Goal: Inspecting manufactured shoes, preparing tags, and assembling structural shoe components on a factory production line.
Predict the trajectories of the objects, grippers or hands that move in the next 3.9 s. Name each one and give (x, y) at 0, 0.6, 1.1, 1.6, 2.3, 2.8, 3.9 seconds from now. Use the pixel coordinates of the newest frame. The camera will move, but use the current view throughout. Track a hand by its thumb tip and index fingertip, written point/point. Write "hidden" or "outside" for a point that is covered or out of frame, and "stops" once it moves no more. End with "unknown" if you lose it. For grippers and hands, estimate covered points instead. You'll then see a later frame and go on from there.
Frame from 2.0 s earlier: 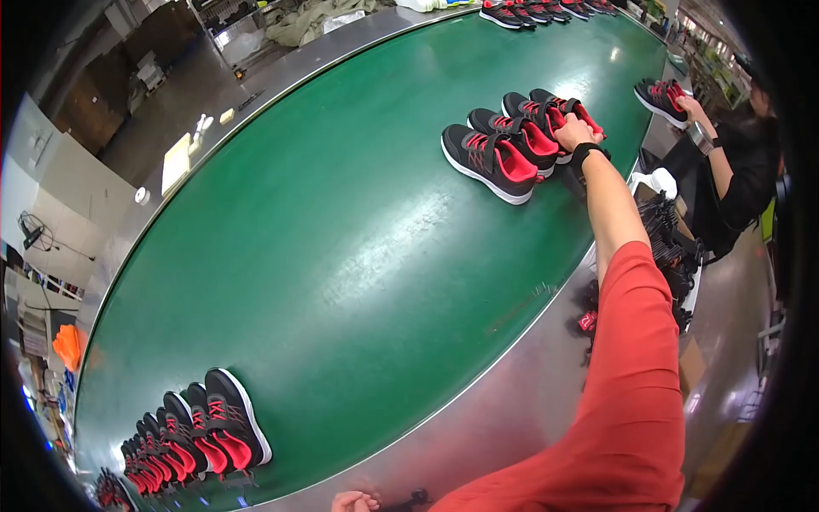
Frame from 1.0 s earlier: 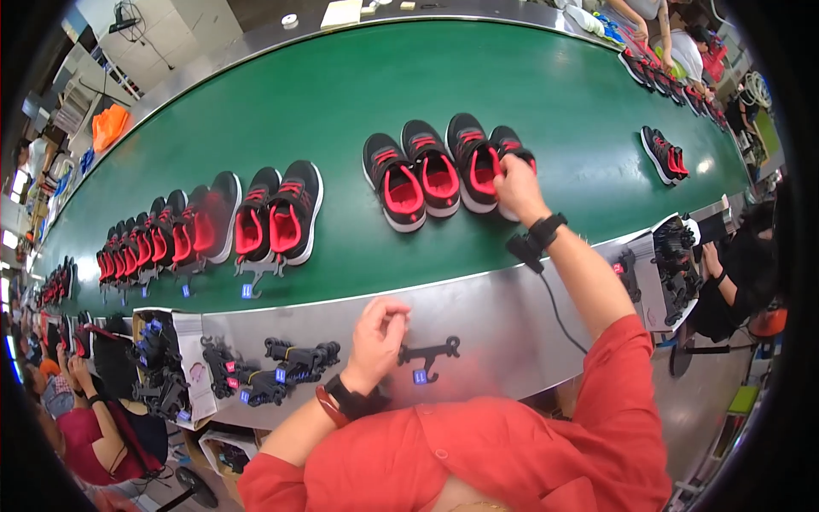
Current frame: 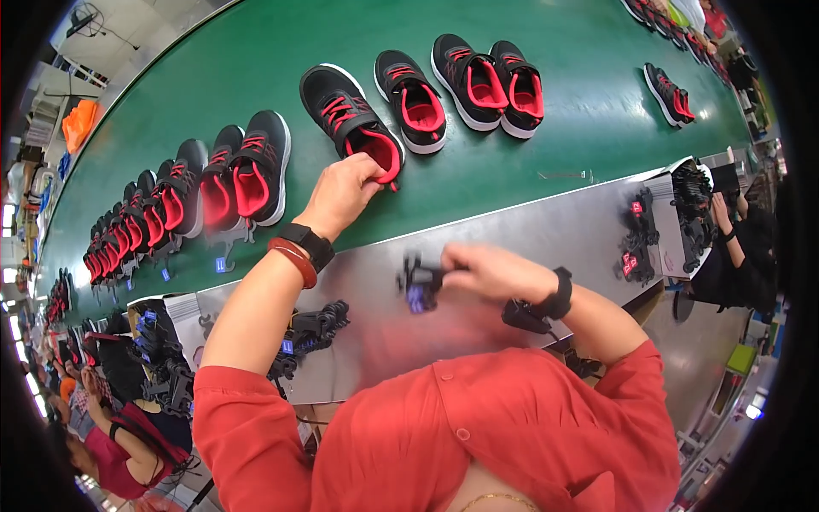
black and red sneaker: (352, 124) (343, 123) (351, 119) (346, 127) (341, 124) (338, 112) (297, 141)
black and red sneaker: (409, 101) (409, 101) (409, 101) (400, 100) (396, 94) (388, 120) (339, 132)
black and red sneaker: (468, 82) (468, 82) (468, 82) (468, 82) (468, 82) (468, 82) (422, 93)
black plastic shoe hanger: (421, 279) (426, 214) (414, 194) (381, 165) (392, 161) (377, 182) (328, 191)
black plastic shoe hanger: hidden (462, 288) (462, 288) (462, 288) (462, 288) (462, 288) (504, 162)
left hand: (377, 186)/(380, 173) (373, 181)/(374, 168) (369, 175)/(381, 148) (362, 178)/(379, 154) (364, 178)/(376, 165) (351, 160)/(377, 135) (434, 151)/(440, 144)
right hand: (450, 287)/(452, 273) (446, 225)/(438, 222) (434, 189)/(414, 185) (434, 140)/(419, 121) (414, 161)/(415, 146) (458, 245)/(448, 225) (481, 182)/(473, 162)

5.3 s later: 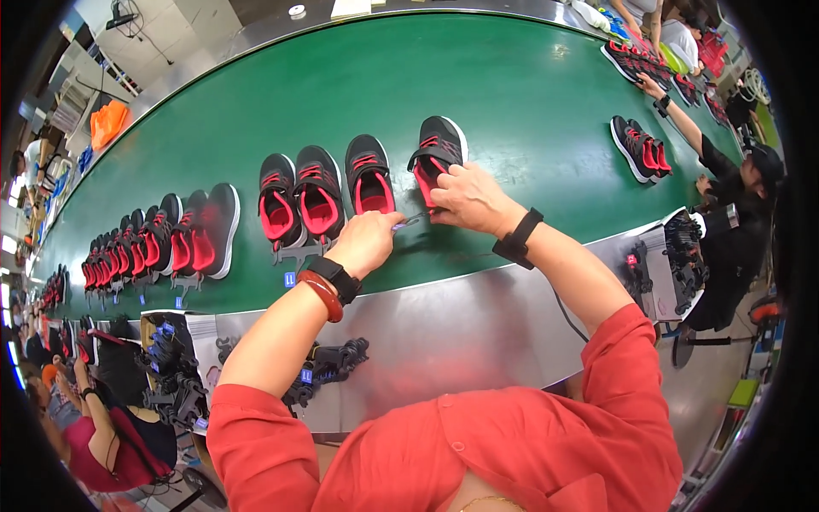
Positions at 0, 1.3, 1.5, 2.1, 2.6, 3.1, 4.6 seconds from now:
black and red sneaker: (370, 178) (366, 219) stops
black and red sneaker: (439, 156) (331, 197) stops
black plastic shoe hanger: (413, 220) (405, 272) stops
bundle of black hangers: (335, 360) (350, 349) (396, 351) (465, 325) (480, 282) (426, 310) (482, 328)
left hand: (391, 230)/(399, 221) (327, 346)/(337, 331) (373, 352)/(386, 338) (436, 329)/(447, 305) (468, 325)/(438, 293) (432, 310)/(438, 294) (483, 349)/(469, 325)
right hand: (435, 219)/(444, 203) (471, 269)/(469, 258) (441, 347)/(417, 314) (470, 342)/(471, 318) (483, 302)/(495, 283) (467, 340)/(461, 307) (494, 304)/(495, 288)

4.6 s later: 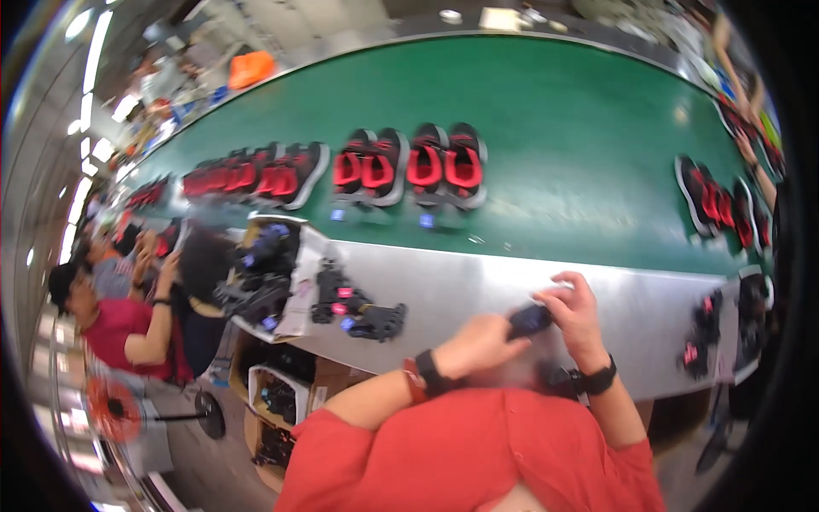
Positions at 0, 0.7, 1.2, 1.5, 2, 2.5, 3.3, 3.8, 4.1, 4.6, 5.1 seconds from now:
bundle of black hangers: (529, 320) (546, 320) (537, 309) (496, 292) (530, 300) (562, 311) (543, 318) (553, 333) stops
left hand: (523, 342)/(518, 315) (543, 343)/(547, 314) (535, 331)/(527, 304) (506, 307)/(499, 287) (535, 324)/(530, 294) (553, 338)/(555, 303) (354, 165)/(352, 160) (330, 135)/(331, 136) (326, 145)/(323, 147) (356, 153)/(357, 154) (275, 111)/(276, 101)
right hand: (546, 296)/(552, 281) (611, 357)/(613, 351) (595, 426)/(594, 426) (589, 392)/(589, 393) (583, 415)/(575, 419) (574, 308)/(562, 287) (556, 315)/(550, 289) (568, 288)/(567, 269) (569, 288)/(561, 265) (572, 289)/(563, 273) (472, 259)/(469, 240)

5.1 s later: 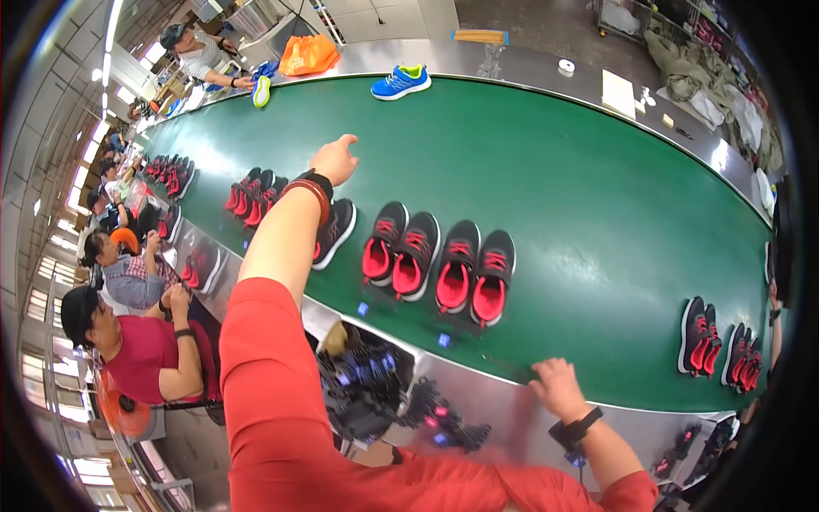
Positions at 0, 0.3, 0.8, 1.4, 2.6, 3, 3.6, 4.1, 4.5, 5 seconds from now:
blue and lime sneaker: hidden hidden hidden hidden hidden (592, 239) (565, 246) (599, 308) (621, 337) (637, 357)
left hand: (352, 159)/(352, 142) (367, 124)/(367, 101) (392, 116)/(390, 95) (404, 131)/(406, 116) (430, 256)/(427, 240) (513, 202)/(492, 183) (555, 262)/(566, 253) (579, 308)/(590, 310) (597, 330)/(613, 307) (625, 336)/(618, 310)
right hand: (534, 385)/(536, 368) (516, 381)/(521, 364) (523, 392)/(523, 378) (528, 403)/(527, 384) (597, 340)/(620, 313) (629, 249)/(649, 222) (567, 286)/(579, 255) (624, 296)/(632, 261) (646, 349)/(652, 325) (652, 385)/(648, 373)

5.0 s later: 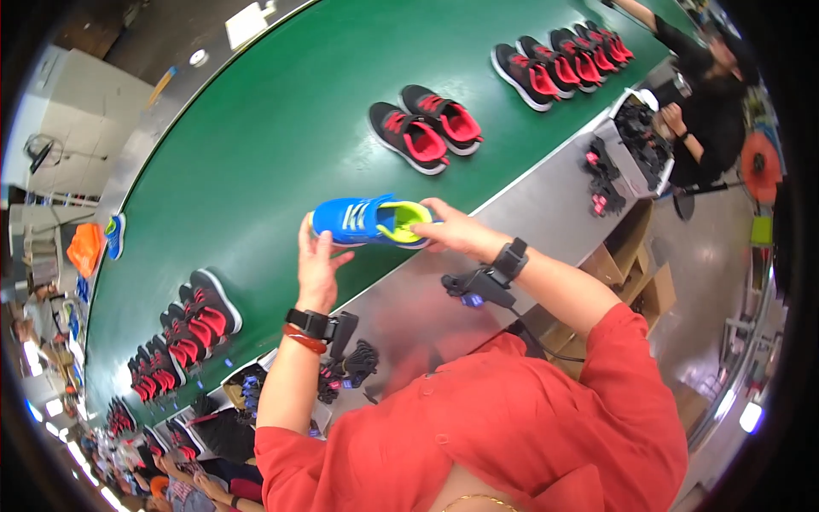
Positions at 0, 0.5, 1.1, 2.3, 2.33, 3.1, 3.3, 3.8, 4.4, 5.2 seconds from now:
bundle of black hangers: (466, 289) (466, 289) (466, 289) (468, 281) (469, 281) (458, 278) (445, 272) (419, 268) stops
blue and lime sneaker: (371, 223) (382, 241) (380, 262) (356, 216) (358, 218) (406, 279) (406, 279) (397, 270) (319, 197) (311, 201)
blue and lime sneaker: (115, 236) (115, 236) (115, 236) (115, 236) (115, 236) (267, 258) (297, 260) (335, 275) (305, 230) (297, 245)
black plastic shoe hanger: hidden hidden hidden hidden hidden hidden hidden hidden (351, 246) (344, 279)
left hand: (327, 231)/(313, 215) (389, 260)/(345, 225) (382, 279)/(350, 247) (350, 231)/(335, 208) (352, 233)/(338, 210) (293, 245)/(280, 247) (319, 287)/(308, 280) (358, 331)/(353, 313) (316, 268)/(309, 250) (317, 276)/(312, 267)
right hand: (409, 228)/(418, 209) (406, 275)/(422, 257) (507, 243)/(502, 238) (488, 281)/(481, 272) (488, 281)/(482, 271) (496, 274)/(495, 265) (488, 277)/(490, 270) (438, 319)/(433, 317) (359, 235)/(359, 231) (345, 273)/(345, 271)

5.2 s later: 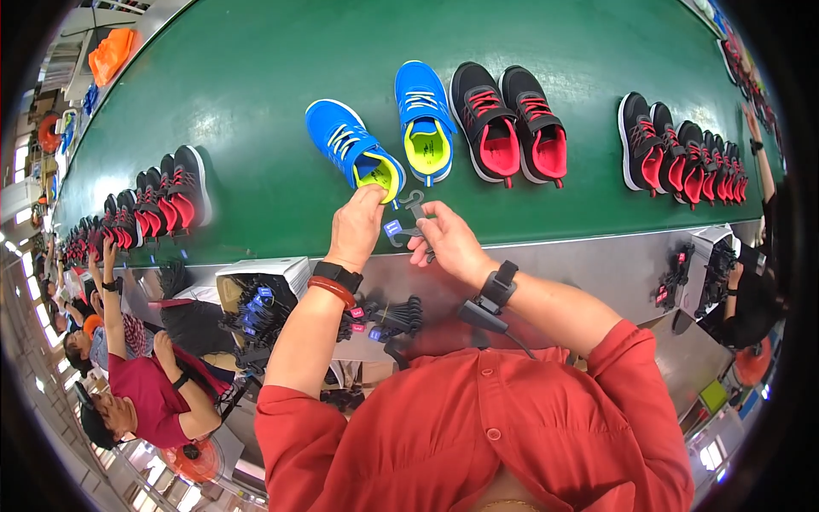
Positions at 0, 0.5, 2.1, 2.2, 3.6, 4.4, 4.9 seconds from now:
blue and lime sneaker: (425, 122) (425, 122) (412, 120) (412, 120) hidden (462, 62) (601, 106)
blue and lime sneaker: (354, 150) (373, 138) (374, 134) (376, 135) hidden hidden (683, 98)
left hand: (381, 206)/(382, 194) (383, 211)/(397, 182) (375, 227)/(394, 199) (377, 230)/(396, 199) (391, 137)/(369, 144) (462, 90)/(429, 86) (614, 124)/(595, 109)
right hand: (419, 221)/(416, 217) (411, 228)/(404, 222) (437, 177)/(427, 169) (439, 180)/(425, 168) (567, 285)/(569, 283) (566, 301)/(572, 282) (571, 297)/(575, 286)

